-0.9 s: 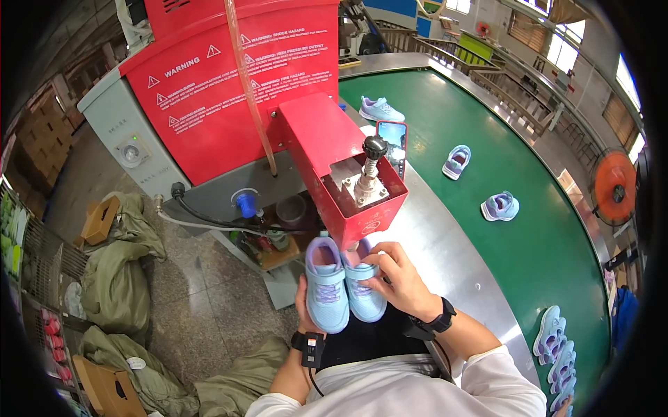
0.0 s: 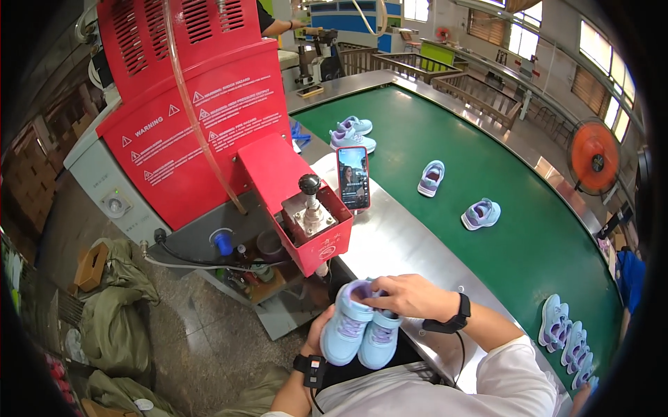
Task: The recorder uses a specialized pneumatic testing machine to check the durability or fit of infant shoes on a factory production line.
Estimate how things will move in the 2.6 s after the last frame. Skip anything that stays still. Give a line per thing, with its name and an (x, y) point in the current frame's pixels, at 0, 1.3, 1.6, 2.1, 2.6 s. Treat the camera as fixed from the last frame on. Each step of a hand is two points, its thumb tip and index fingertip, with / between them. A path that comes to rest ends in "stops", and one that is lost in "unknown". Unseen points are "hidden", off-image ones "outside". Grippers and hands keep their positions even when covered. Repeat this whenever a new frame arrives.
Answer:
pair of light blue infant shoes: (361, 325) (548, 274) stops
light blue infant shoe: (481, 215) (472, 187) (472, 188) (490, 233) (494, 237)
light blue infant shoe: (431, 178) (431, 178) (455, 181) (480, 239) (481, 249)
left hand: (329, 303)/(356, 300) (378, 299)/(397, 293) (382, 299)/(402, 293) (386, 296)/(403, 292) (391, 304)/(409, 303)
right hand: (388, 304)/(368, 300) (467, 201)/(465, 186) (459, 201)/(452, 192) (495, 257)/(490, 253) (491, 259)/(495, 259)

